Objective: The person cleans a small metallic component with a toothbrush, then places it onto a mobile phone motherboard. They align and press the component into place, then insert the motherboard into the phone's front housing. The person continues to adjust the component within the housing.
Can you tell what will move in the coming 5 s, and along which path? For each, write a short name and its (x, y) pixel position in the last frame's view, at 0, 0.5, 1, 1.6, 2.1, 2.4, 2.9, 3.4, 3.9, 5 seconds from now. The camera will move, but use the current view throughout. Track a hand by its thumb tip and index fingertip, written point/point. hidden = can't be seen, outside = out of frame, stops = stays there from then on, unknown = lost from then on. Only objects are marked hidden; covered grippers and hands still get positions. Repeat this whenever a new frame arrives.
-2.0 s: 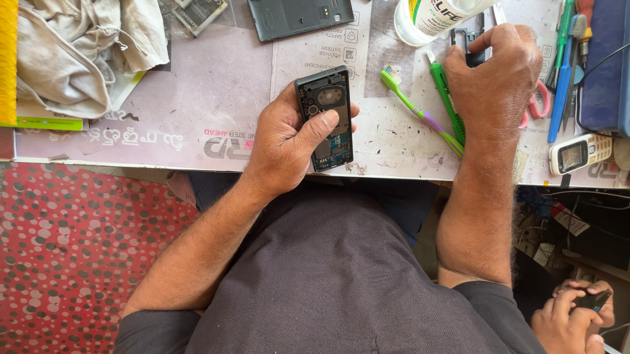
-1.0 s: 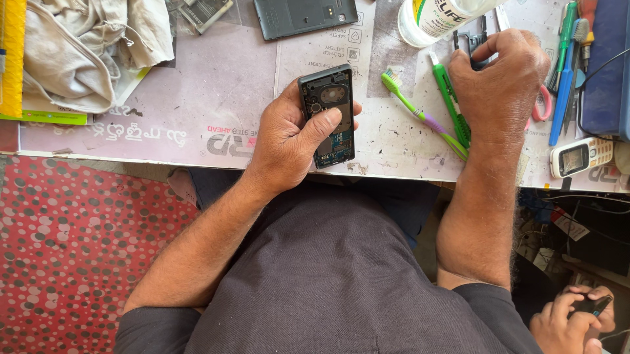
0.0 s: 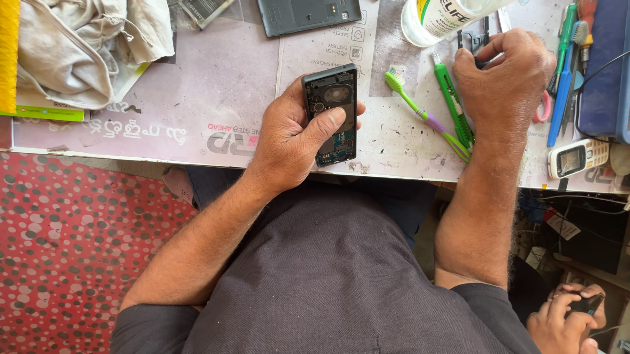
phone body with exposed motherboard: (332, 114) (332, 114) (333, 113) (335, 114) (343, 116) (338, 117) (320, 114) (320, 110) (320, 104) (323, 102)
left hand: (340, 114)/(343, 94) (339, 112)/(343, 92) (340, 112)/(343, 92) (343, 115)/(346, 93) (348, 118)/(353, 89) (343, 118)/(349, 91) (323, 103)/(331, 88) (320, 119)/(328, 78) (320, 109)/(326, 69) (323, 110)/(333, 72)
right hand: (469, 61)/(481, 67) (471, 64)/(482, 67) (472, 62)/(481, 67) (472, 60)/(485, 64) (477, 56)/(490, 60) (474, 60)/(488, 62) (478, 60)/(491, 61) (481, 99)/(496, 98) (441, 91)/(464, 89) (351, 159)/(358, 142)

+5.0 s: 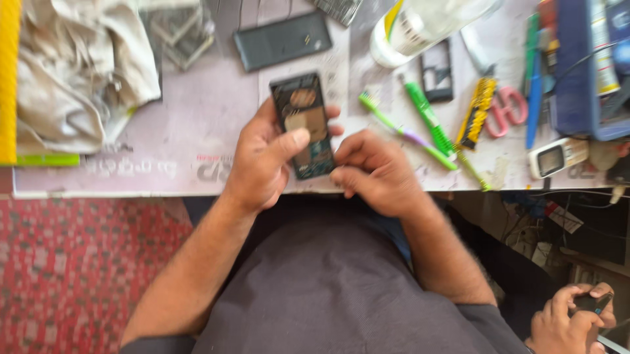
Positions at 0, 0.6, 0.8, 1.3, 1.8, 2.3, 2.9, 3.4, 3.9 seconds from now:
phone body with exposed motherboard: (304, 125) (249, 109) (250, 111) (252, 113) (303, 139) (332, 135) (336, 143) stops
black plastic phone midframe: (437, 69) (437, 69) (437, 69) (437, 69) (437, 69) (437, 69) (442, 61) (467, 77) (346, 126)
left hand: (302, 133)/(310, 97) (233, 111)/(236, 79) (237, 115)/(238, 79) (239, 117)/(245, 87) (306, 122)/(308, 96) (339, 127)/(326, 90) (325, 130)/(321, 118) (324, 129)/(321, 122) (337, 105)/(358, 96)
right hand: (337, 175)/(342, 158) (330, 74)/(318, 38) (323, 61)/(292, 25) (409, 114)/(410, 105) (412, 142)/(414, 134) (408, 146)/(415, 139) (424, 82)/(451, 70) (459, 101)/(463, 83) (377, 130)/(344, 130)

